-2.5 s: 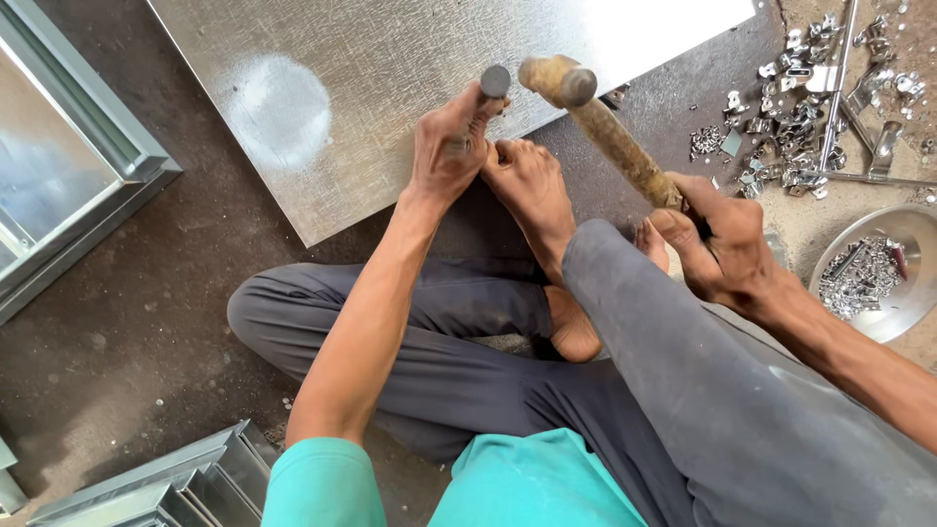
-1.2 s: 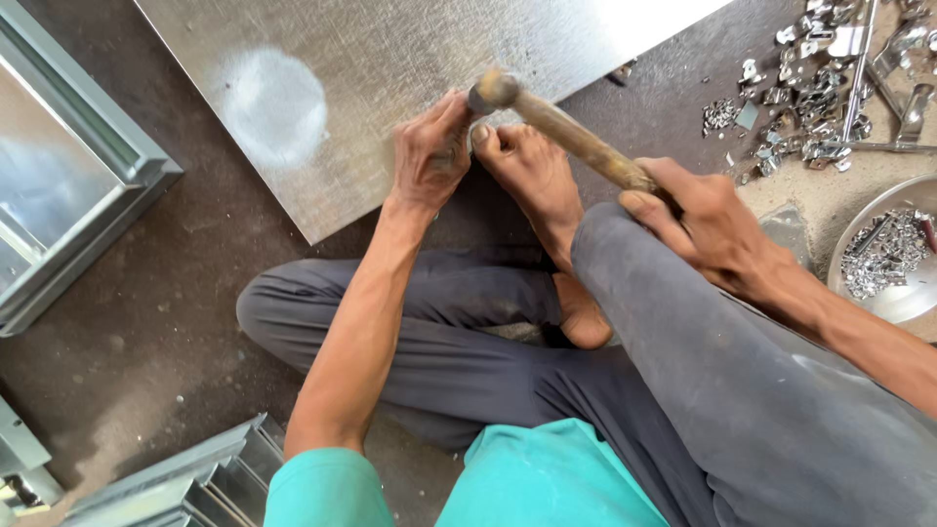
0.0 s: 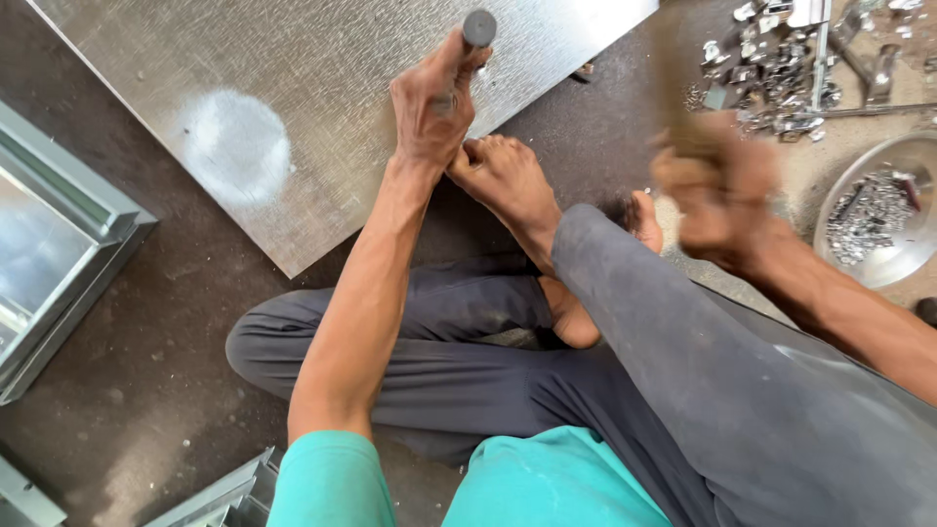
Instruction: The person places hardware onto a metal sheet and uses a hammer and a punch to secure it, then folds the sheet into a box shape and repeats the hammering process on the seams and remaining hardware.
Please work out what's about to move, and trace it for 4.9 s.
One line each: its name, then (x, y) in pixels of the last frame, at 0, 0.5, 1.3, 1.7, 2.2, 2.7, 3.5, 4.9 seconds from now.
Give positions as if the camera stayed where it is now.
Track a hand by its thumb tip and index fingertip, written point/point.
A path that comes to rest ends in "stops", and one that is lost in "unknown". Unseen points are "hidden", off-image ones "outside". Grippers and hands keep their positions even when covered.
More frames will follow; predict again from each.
wooden-handled hammer: (676, 88) (634, 100) (587, 102) outside (477, 61) (534, 14) (522, 17) (601, 161)
steel punch: (474, 41) (471, 61) (476, 64) (161, 218) (225, 114) (354, 17) (325, 16) (403, 253)
left hand: (482, 55)/(476, 42) (482, 64)/(476, 48) (486, 78)/(480, 55) (169, 224)/(158, 222) (225, 120)/(219, 98) (365, 29)/(354, 12) (329, 18)/outside (411, 239)/(403, 226)
right hand: (696, 142)/(686, 134) (671, 174)/(671, 158) (636, 175)/(636, 174) outside (524, 122)/(518, 85) (560, 75)/(563, 82) (547, 91)/(565, 101) (608, 136)/(623, 98)

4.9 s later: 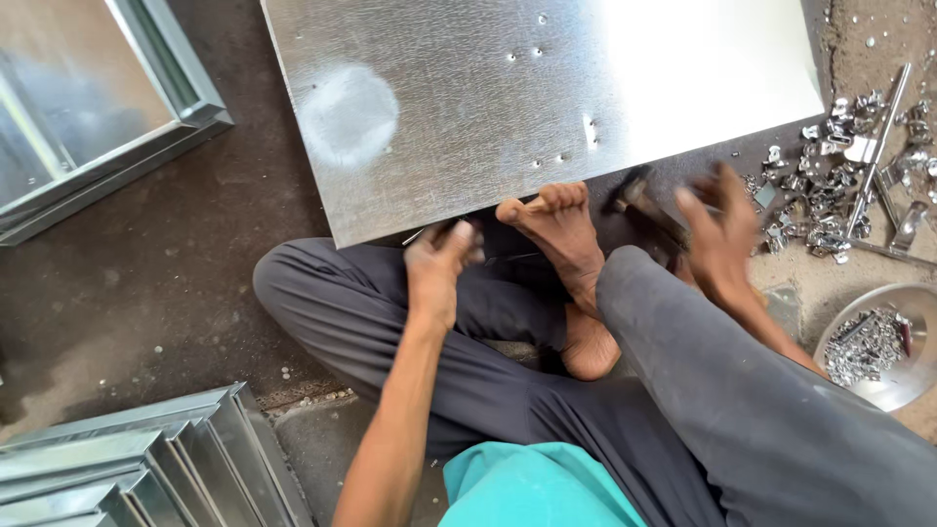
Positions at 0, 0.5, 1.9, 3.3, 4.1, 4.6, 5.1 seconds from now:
wooden-handled hammer: (662, 221) (693, 253) stops
small metal latch piece: hidden hidden (818, 155) (549, 196) (545, 157) (538, 90) (526, 84)
left hand: (472, 229)/(464, 215) (487, 222)/(444, 180) (374, 282)/(370, 249) (543, 212)/(544, 182) (526, 168)/(532, 142) (522, 88)/(523, 79) (525, 155)/(524, 160)
right hand: (682, 200)/(702, 173) (773, 182)/(776, 158) (523, 185)/(506, 163) (563, 190)/(556, 180) (571, 148)/(571, 135) (556, 89)/(562, 78) (526, 146)/(542, 79)

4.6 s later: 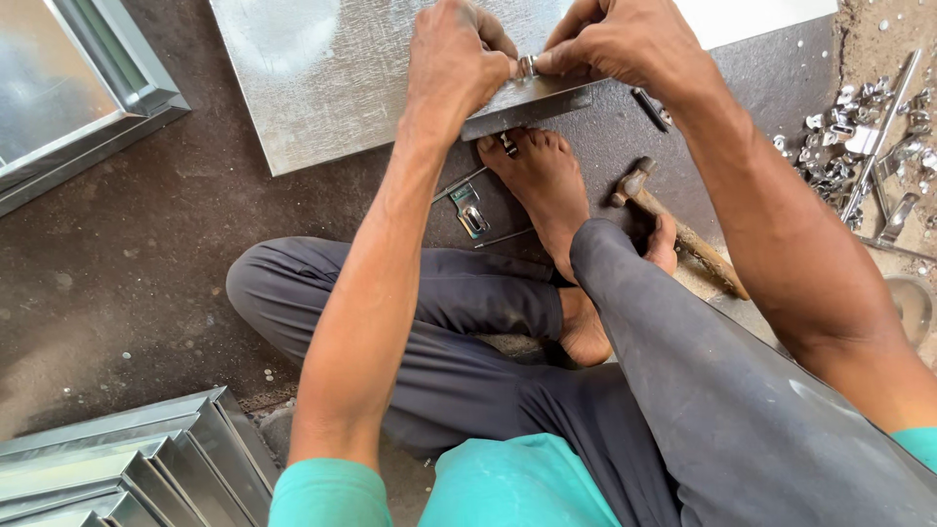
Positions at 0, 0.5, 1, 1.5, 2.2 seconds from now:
galvanized sheet metal lid: (505, 44) (505, 44) outside outside outside
small metal latch piece: (527, 66) (513, 59) outside hidden hidden
left hand: (510, 62)/(511, 52) (512, 138)/(511, 144) (408, 93)/(358, 10) (480, 41)/(474, 23) (501, 43)/(519, 49)
right hand: (546, 65)/(553, 52) (513, 128)/(530, 53) (584, 48)/(620, 8) outside (607, 59)/(562, 48)

